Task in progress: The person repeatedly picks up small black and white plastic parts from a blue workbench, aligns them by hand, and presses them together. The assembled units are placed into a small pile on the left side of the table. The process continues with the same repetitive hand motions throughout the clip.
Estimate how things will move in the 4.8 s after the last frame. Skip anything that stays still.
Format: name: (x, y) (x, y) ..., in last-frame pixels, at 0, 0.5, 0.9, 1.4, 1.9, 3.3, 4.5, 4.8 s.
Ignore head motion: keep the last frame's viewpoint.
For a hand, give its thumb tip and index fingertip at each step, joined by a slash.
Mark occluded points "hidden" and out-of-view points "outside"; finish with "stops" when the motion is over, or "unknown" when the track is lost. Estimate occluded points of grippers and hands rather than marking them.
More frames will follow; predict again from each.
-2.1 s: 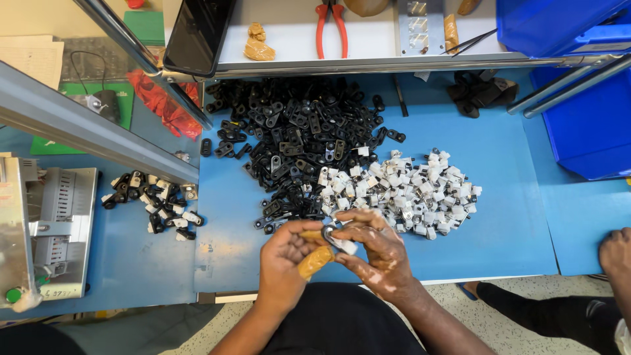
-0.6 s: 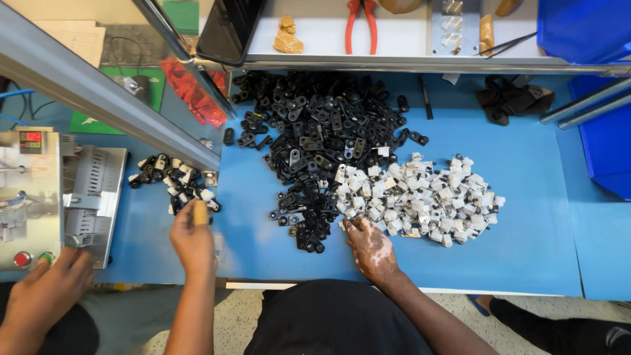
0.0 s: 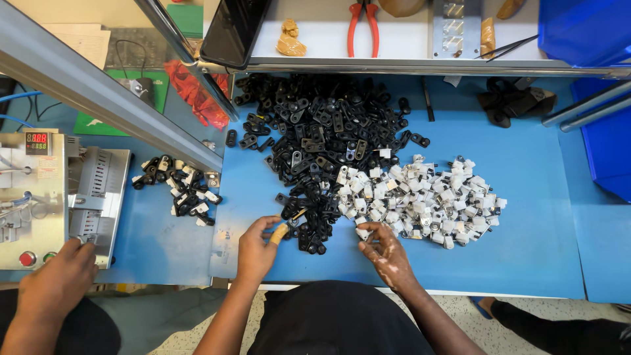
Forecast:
black plastic part: (283, 227) (289, 230) (322, 243) (335, 248) (328, 251) (355, 258) (342, 237) (360, 250)
white plastic part: (363, 233) (364, 229) (345, 240) (349, 233) (341, 246) (362, 254) (351, 253) (357, 268)
left hand: (282, 233)/(278, 219) (288, 251)/(285, 235) (332, 251)/(328, 229) (326, 240)/(334, 228) (327, 238)/(334, 240) (345, 256)/(340, 235) (349, 244)/(342, 221) (348, 248)/(352, 228)
right hand: (360, 244)/(360, 232) (361, 235)/(363, 223) (347, 247)/(347, 234) (353, 242)/(355, 226) (354, 247)/(345, 240) (352, 270)/(362, 242) (344, 260)/(352, 244) (339, 279)/(363, 255)

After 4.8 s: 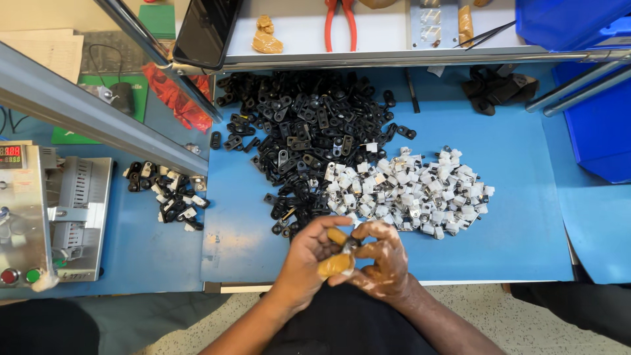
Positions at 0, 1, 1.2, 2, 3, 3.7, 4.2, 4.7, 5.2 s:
black plastic part: (351, 246) (263, 225) (190, 203) hidden hidden hidden hidden hidden hidden
white plastic part: (349, 264) (271, 226) (196, 201) hidden hidden hidden hidden hidden hidden
black plastic part: hidden hidden hidden (308, 228) (324, 245) (330, 233) (337, 245) (349, 246) (341, 231)
white plastic part: hidden hidden (353, 219) (356, 224) (336, 240) (338, 232) (347, 239) (359, 247) (363, 234)
left hand: (339, 245)/(341, 224) (259, 225)/(259, 214) (202, 218)/(195, 205) (296, 229)/(301, 216) (318, 233)/(326, 243) (326, 248)/(323, 218) (327, 244)/(329, 223) (334, 249)/(330, 231) (327, 247)/(325, 223)
right hand: (331, 276)/(354, 250) (340, 252)/(340, 224) (368, 243)/(349, 223) (362, 233)/(368, 226) (344, 246)/(339, 238) (338, 249)/(338, 224) (342, 256)/(347, 232) (342, 252)/(350, 244) (341, 246)/(350, 227)

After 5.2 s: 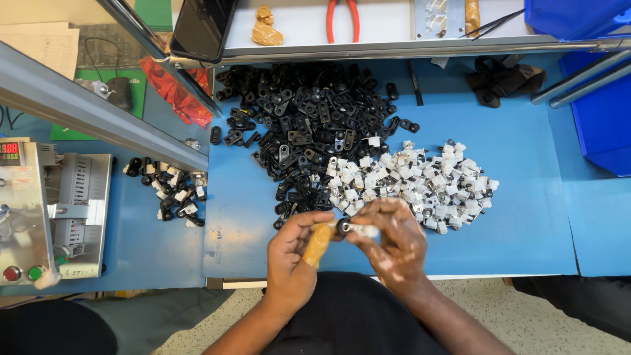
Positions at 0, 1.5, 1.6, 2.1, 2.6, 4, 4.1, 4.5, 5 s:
black plastic part: (344, 227) (212, 209) (215, 208) (231, 201) stops
white plastic part: (366, 231) (220, 209) (221, 207) (226, 196) stops
black plastic part: hidden hidden hidden (289, 200) (317, 220) (329, 229) (331, 236) (331, 246) (348, 247)
white plastic part: hidden hidden hidden (343, 212) (335, 222) (337, 231) (337, 234) (342, 244) (365, 249)
left hand: (329, 243)/(328, 219) (206, 209)/(205, 206) (184, 204)/(182, 199) (284, 216)/(283, 204) (309, 223)/(313, 212) (321, 239)/(320, 213) (320, 241)/(318, 216) (316, 243)/(319, 225) (330, 250)/(322, 232)
right hand: (344, 242)/(353, 223) (354, 244)/(360, 225) (356, 231)/(363, 214) (351, 215)/(350, 209) (336, 228)/(336, 216) (338, 248)/(345, 224) (338, 243)/(345, 223) (337, 256)/(346, 234) (341, 254)/(347, 243)

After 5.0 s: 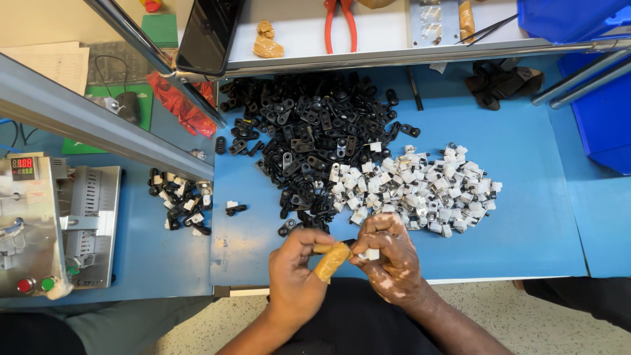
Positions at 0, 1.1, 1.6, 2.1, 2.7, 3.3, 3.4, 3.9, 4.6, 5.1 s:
black plastic part: (353, 251) (356, 245) (311, 226) hidden hidden hidden hidden hidden hidden hidden
white plastic part: (370, 253) (355, 262) (315, 227) hidden hidden hidden hidden hidden hidden hidden
black plastic part: hidden hidden hidden hidden hidden (308, 198) (320, 213) (350, 230) (376, 235) (392, 228)
white plastic part: hidden hidden hidden hidden (359, 218) (377, 217) (375, 223) (362, 222) (390, 232) (400, 224)
left hand: (335, 255)/(327, 237) (326, 237)/(343, 233) (312, 227)/(308, 212) (211, 213)/(205, 197) (173, 203)/(139, 202) (315, 207)/(304, 191) (328, 223)/(322, 198) (341, 223)/(354, 215) (371, 228)/(380, 232) (374, 233)/(379, 209)
right hand: (346, 259)/(352, 247) (344, 285)/(366, 255) (344, 259)/(347, 225) (368, 251)/(370, 229) (356, 228)/(361, 208) (377, 220)/(374, 214) (376, 227)/(374, 221) (362, 231)/(363, 215) (398, 240)/(392, 231) (399, 236)/(403, 214)

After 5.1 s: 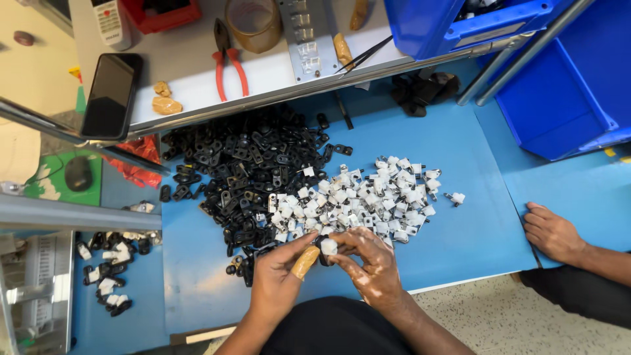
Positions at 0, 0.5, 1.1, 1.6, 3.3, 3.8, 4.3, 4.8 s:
black plastic part: (324, 250) (292, 267) (275, 273) (264, 276) hidden (252, 287) (120, 259) (146, 261)
white plastic part: (329, 247) (316, 264) (319, 267) (295, 285) hidden (279, 295) (205, 277) (139, 261)
left hand: (310, 258)/(313, 234) (283, 279)/(287, 255) (272, 279)/(271, 261) (276, 282)/(266, 258) (238, 231)/(246, 225) (246, 263)/(266, 264) (157, 263)/(143, 254) (244, 252)/(243, 244)
right hand: (330, 258)/(332, 236) (301, 278)/(311, 259) (293, 282)/(294, 268) (274, 298)/(280, 273) (247, 299)/(255, 263) (263, 315)/(274, 261) (319, 261)/(322, 240) (315, 263)/(314, 256)

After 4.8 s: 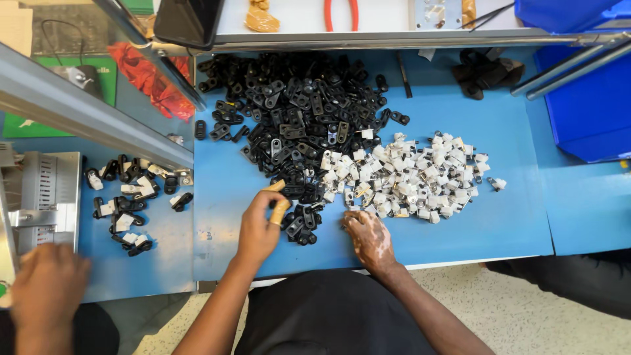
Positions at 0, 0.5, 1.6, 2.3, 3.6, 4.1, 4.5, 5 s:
black plastic part: (281, 200) (320, 222) (340, 238) (347, 254) (355, 249) (246, 215) (160, 212) (160, 212)
white plastic part: (352, 212) (347, 225) (344, 235) (360, 252) (347, 266) (255, 216) (168, 215) (168, 215)
black plastic part: hidden hidden hidden hidden hidden (276, 218) (281, 220) (295, 228)
white plastic part: hidden hidden hidden hidden hidden hidden (344, 197) (356, 223)
left hand: (282, 208)/(283, 199) (314, 233)/(316, 218) (327, 238)/(324, 213) (331, 249)/(334, 226) (335, 244)/(337, 227) (242, 214)/(242, 204) (279, 226)/(274, 214) (293, 226)/(298, 215)
right hand: (345, 228)/(344, 221) (346, 235)/(343, 220) (341, 245)/(344, 223) (349, 259)/(352, 240) (329, 277)/(355, 252) (334, 229)/(342, 202) (358, 220)/(342, 202) (354, 220)/(351, 219)

